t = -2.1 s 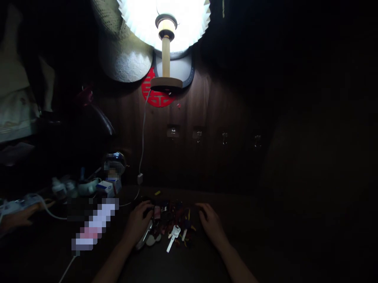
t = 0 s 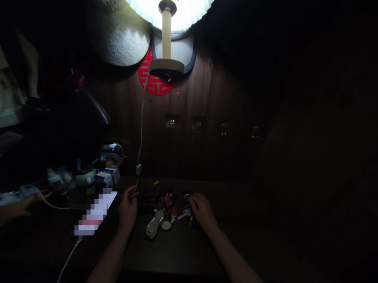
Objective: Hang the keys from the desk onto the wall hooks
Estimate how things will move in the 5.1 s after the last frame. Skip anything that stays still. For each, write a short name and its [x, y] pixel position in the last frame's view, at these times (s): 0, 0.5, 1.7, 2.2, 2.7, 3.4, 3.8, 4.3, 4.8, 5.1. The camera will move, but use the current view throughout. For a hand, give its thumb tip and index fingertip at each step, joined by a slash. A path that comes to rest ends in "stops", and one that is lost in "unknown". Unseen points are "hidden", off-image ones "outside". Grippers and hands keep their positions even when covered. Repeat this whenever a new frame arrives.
small key with yellow tag: [157, 182] [157, 182] hidden hidden hidden [169, 134] stops
left hand: [135, 197]/[137, 186] [131, 198]/[134, 187] [157, 184]/[162, 185] [166, 148]/[168, 149] [174, 128]/[174, 129] [171, 130]/[172, 129] [169, 144]/[170, 143] [152, 183]/[155, 181] [141, 198]/[140, 190] [136, 197]/[138, 186]

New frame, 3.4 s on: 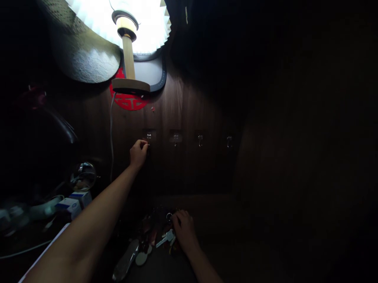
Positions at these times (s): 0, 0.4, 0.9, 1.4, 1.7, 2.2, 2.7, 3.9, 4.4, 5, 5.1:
black key on a ring: [114, 233] [114, 233] [114, 233] [114, 233] [114, 233] [114, 233] [114, 233] [141, 186] [144, 156] [147, 155] [147, 156]
left hand: [147, 145]/[148, 144] [144, 159]/[146, 158] [125, 207]/[129, 204] [112, 226]/[114, 216] [106, 227]/[110, 211] [113, 226]/[118, 214] [96, 220]/[101, 217] [96, 218]/[106, 223] unknown
right hand: [175, 215]/[171, 222] [175, 215]/[171, 222] [173, 217]/[171, 223] [173, 217]/[170, 223] [174, 217]/[171, 221] [175, 216]/[171, 221] [145, 216]/[142, 220] [146, 176]/[148, 179] [148, 145]/[149, 147] [150, 147]/[149, 147] [150, 151]/[151, 148]

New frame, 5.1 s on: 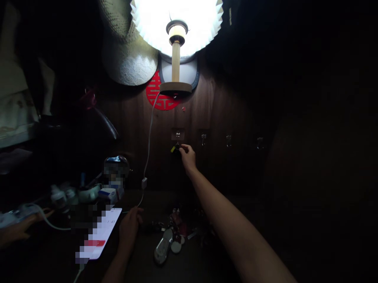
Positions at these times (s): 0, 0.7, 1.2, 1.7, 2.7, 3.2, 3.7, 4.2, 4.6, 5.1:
black key fob on a ring: [154, 227] [154, 227] [160, 218] [166, 208] [194, 221] [194, 216] [194, 211] [181, 158] [180, 155] [178, 156]
key bunch with long silver key: [196, 233] [196, 233] [196, 233] [196, 233] [196, 233] [196, 233] [204, 232] [214, 234] stops
left hand: [138, 207]/[143, 213] [142, 209]/[146, 213] [156, 222]/[154, 226] [162, 196]/[161, 200] [194, 212]/[194, 212] [206, 223]/[206, 219] [200, 197]/[195, 196] [184, 149]/[181, 150] [184, 146]/[181, 150] [181, 152]/[176, 157]
right hand: [180, 149]/[180, 146] [190, 214]/[184, 206] [206, 225]/[197, 222] [208, 222]/[199, 219] [206, 219]/[201, 220] [209, 218]/[205, 221] [213, 215]/[206, 215] [209, 214]/[201, 220] stops

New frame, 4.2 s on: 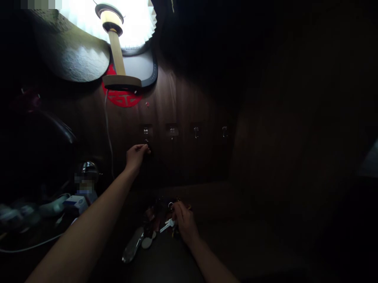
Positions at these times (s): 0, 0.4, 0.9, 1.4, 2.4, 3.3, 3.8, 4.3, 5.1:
keyring with silver oval fob and round tags: [136, 244] [136, 244] [136, 244] [136, 244] [136, 244] [136, 240] [131, 239] [130, 236] [139, 230]
left hand: [148, 145]/[147, 147] [150, 142]/[148, 147] [148, 149]/[145, 154] [147, 174]/[144, 176] [129, 221]/[129, 219] [132, 253]/[137, 228] [125, 246]/[128, 226] [124, 245]/[126, 224] [133, 220]/[137, 217]
right hand: [176, 205]/[170, 211] [175, 205]/[169, 212] [175, 205]/[170, 212] [174, 206]/[171, 215] [172, 208]/[169, 217] [171, 210]/[169, 218] [156, 219]/[149, 219] [145, 221]/[141, 222] [140, 214]/[137, 216]

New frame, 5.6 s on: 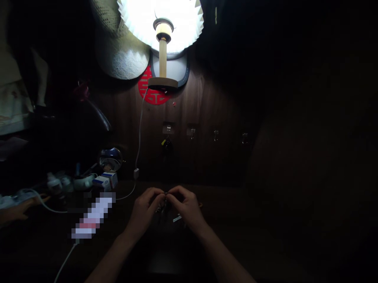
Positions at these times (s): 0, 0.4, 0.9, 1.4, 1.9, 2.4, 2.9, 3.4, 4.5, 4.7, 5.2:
keyring with silver oval fob and round tags: [164, 209] [170, 203] [174, 182] [173, 170] [171, 156] [168, 149] stops
left hand: [163, 195]/[164, 197] [151, 188]/[155, 189] [141, 199]/[143, 199] [140, 199]/[142, 199] [141, 198]/[143, 200] [140, 197]/[143, 199] [140, 197]/[142, 200] [141, 197]/[143, 199] [141, 200]/[143, 202] [142, 201]/[143, 202] [145, 201]/[145, 200]
right hand: [168, 195]/[167, 196] [171, 185]/[171, 188] [176, 166]/[176, 167] [174, 158]/[172, 155] [172, 141]/[170, 140] [167, 134]/[166, 132] [170, 135]/[169, 135] [169, 138]/[166, 136] [191, 195]/[186, 188] [199, 203]/[192, 196] [204, 207]/[198, 201]

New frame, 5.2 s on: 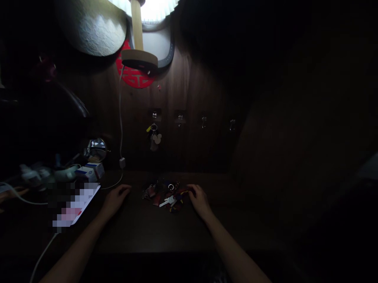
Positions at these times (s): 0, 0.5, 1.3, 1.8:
key bunch with reddish-brown tags: [151, 191] [151, 191] [155, 192] [158, 195]
left hand: [131, 189]/[132, 188] [151, 189]/[154, 186] [154, 191]/[154, 196] [155, 192]/[155, 200]
right hand: [191, 192]/[185, 187] [191, 192]/[186, 187] [179, 199]/[174, 194] [190, 190]/[188, 194]

